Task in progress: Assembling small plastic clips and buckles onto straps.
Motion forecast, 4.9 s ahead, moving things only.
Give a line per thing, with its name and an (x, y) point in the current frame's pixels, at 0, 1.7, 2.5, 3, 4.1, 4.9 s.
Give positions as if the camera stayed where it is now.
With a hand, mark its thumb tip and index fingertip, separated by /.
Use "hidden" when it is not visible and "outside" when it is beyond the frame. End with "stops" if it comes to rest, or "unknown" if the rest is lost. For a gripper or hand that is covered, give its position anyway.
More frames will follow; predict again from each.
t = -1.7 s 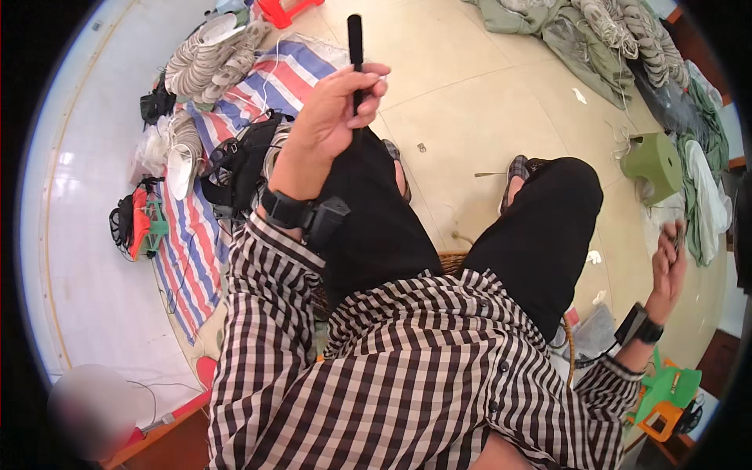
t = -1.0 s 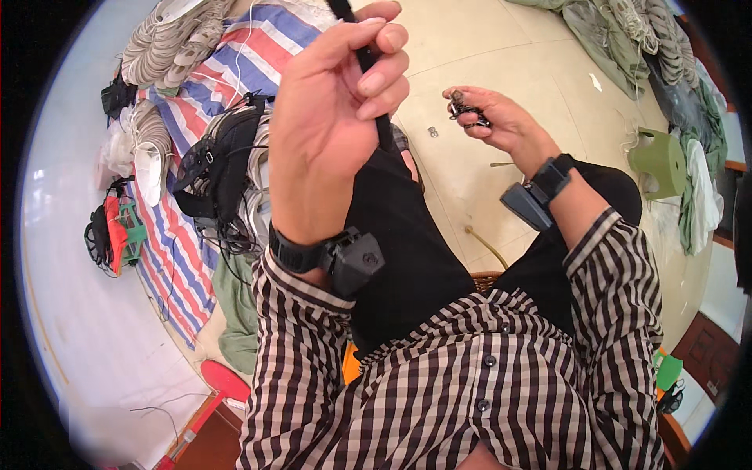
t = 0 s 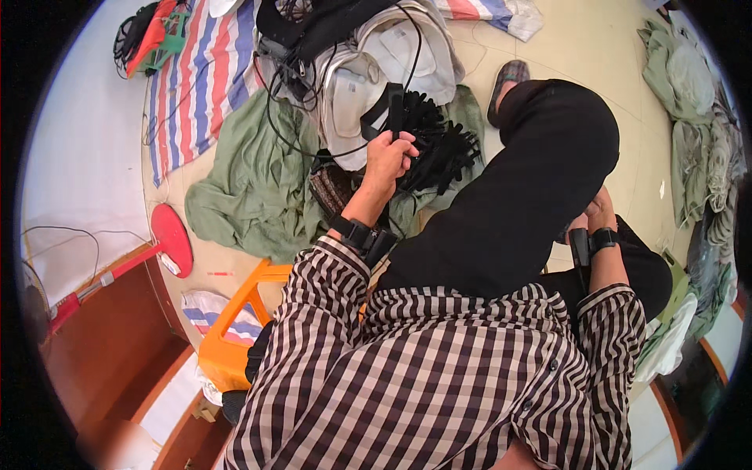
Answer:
short black strap: (396, 122) (662, 139) (652, 133) (657, 136) (644, 127) (624, 100)
handful of small dark buckles: hidden (525, 175) (520, 180) (518, 178) (516, 166) (527, 156)
left hand: (411, 143)/(413, 138) (656, 176)/(658, 173) (651, 150)/(653, 150) (655, 157)/(656, 157) (640, 144)/(642, 143) (621, 115)/(621, 113)
right hand: (587, 193)/(581, 177) (528, 167)/(521, 165) (520, 171)/(516, 171) (519, 170)/(515, 169) (518, 155)/(516, 154) (531, 145)/(533, 149)

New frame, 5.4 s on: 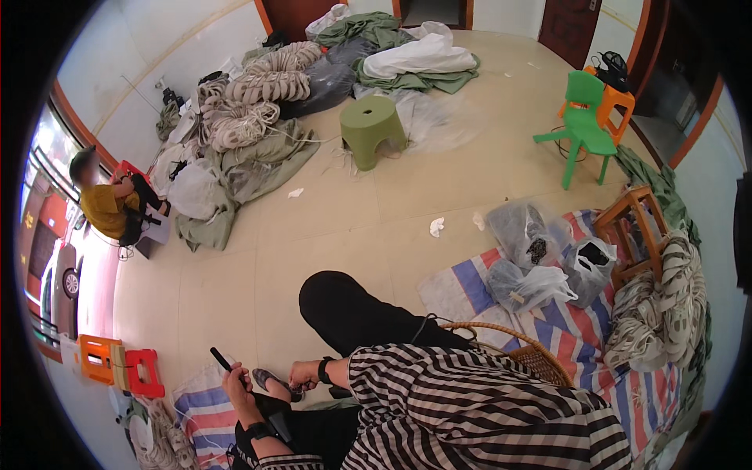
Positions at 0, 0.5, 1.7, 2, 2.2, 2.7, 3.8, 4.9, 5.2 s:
handful of small dark buckles: (297, 389) (295, 389) (291, 378) (296, 378) (297, 377) (291, 377) stops
right hand: (291, 388)/(291, 387) (286, 386)/(287, 386) (281, 380)/(281, 379) (285, 380)/(284, 377) (286, 377)/(286, 374) (279, 380)/(279, 378) (276, 382)/(279, 381) (274, 383)/(282, 383) (271, 377)/(278, 380)

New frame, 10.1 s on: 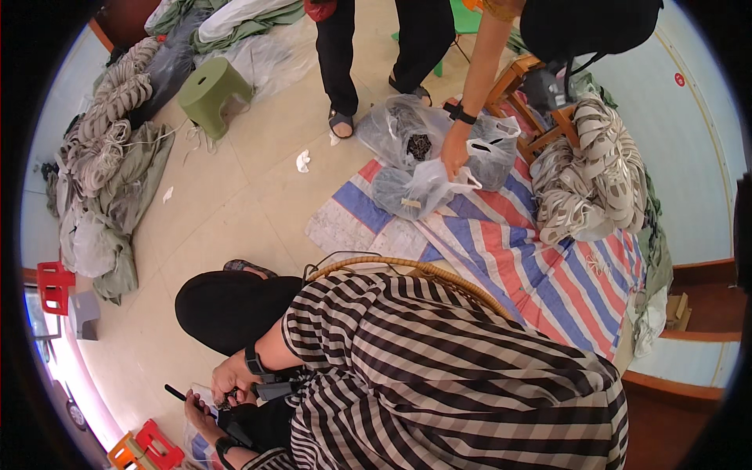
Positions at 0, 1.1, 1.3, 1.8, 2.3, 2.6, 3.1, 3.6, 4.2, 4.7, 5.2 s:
short black strap: (184, 398) (191, 418) (192, 416) (187, 404) (186, 404) (187, 405) (184, 401) (187, 405) (187, 419) (189, 460) outside
handful of small dark buckles: (229, 397) (230, 412) (231, 409) (228, 400) (228, 400) (229, 400) (226, 396) (228, 400) (217, 416) (253, 400) (293, 380)
left hand: (191, 401)/(191, 396) (192, 407)/(191, 401) (191, 404)/(190, 398) (190, 401)/(190, 396) (191, 402)/(190, 396) (191, 402)/(190, 397) (189, 399)/(188, 394) (189, 401)/(189, 396) (189, 410)/(190, 407) (192, 453)/(187, 446) outside
right hand: (214, 406)/(219, 406) (222, 416)/(223, 415) (219, 410)/(220, 410) (219, 410)/(219, 409) (220, 409)/(220, 408) (219, 410)/(220, 408) (216, 409)/(219, 407) (219, 410)/(220, 409) (221, 407)/(224, 412) (255, 404)/(258, 406) (289, 385)/(289, 386)

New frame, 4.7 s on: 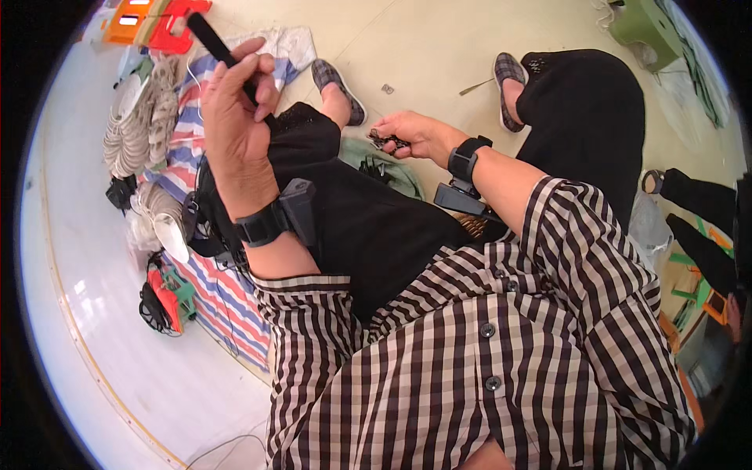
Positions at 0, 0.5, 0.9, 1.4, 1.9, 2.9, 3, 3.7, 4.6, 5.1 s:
short black strap: (233, 68) (182, 145) (186, 145) (219, 99) outside outside outside outside outside outside
handful of small dark buckles: (387, 140) (420, 182) (384, 183) (392, 177) hidden hidden hidden hidden hidden hidden
gray plastic bag of black straps: (640, 340) (640, 340) (640, 340) (640, 340) (640, 340) (640, 340) (640, 340) (617, 331) (623, 320) (624, 307)
left hand: (260, 71)/(269, 54) (177, 143)/(181, 115) (169, 133)/(164, 133) (199, 71)/(185, 77) outside outside outside outside outside outside
right hand: (381, 144)/(379, 148) (409, 176)/(409, 177) (372, 174)/(372, 176) (384, 187)/(384, 173) (400, 42)/(377, 48) (676, 382)/(677, 372) (677, 377)/(677, 366) (617, 350)/(619, 349) (609, 336)/(613, 333) (632, 288)/(633, 288)

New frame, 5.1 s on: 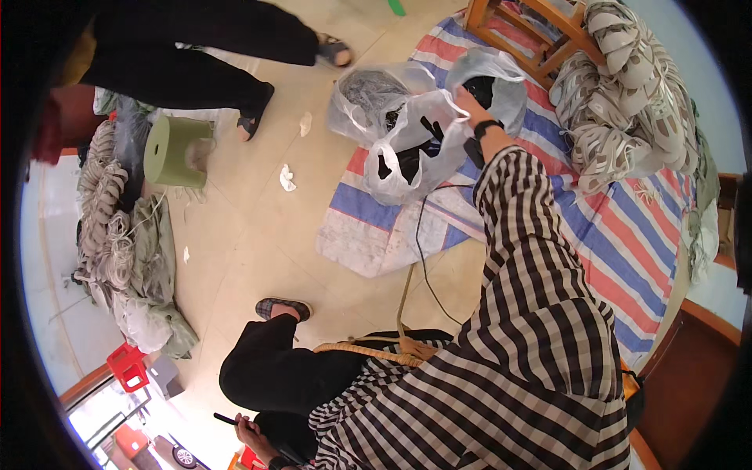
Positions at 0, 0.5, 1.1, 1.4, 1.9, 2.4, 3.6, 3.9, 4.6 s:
gray plastic bag of black straps: (489, 92) (498, 90) (504, 84) (504, 82) (499, 88) (500, 86) (504, 88) (509, 93) (507, 94)
right hand: (454, 100)/(457, 89) (467, 95)/(468, 92) (489, 102)/(483, 90) (486, 101)/(490, 87) (520, 97)/(519, 92) (498, 102)/(496, 97) (516, 124)/(515, 121) (542, 126)/(543, 115) (536, 145)/(535, 139)

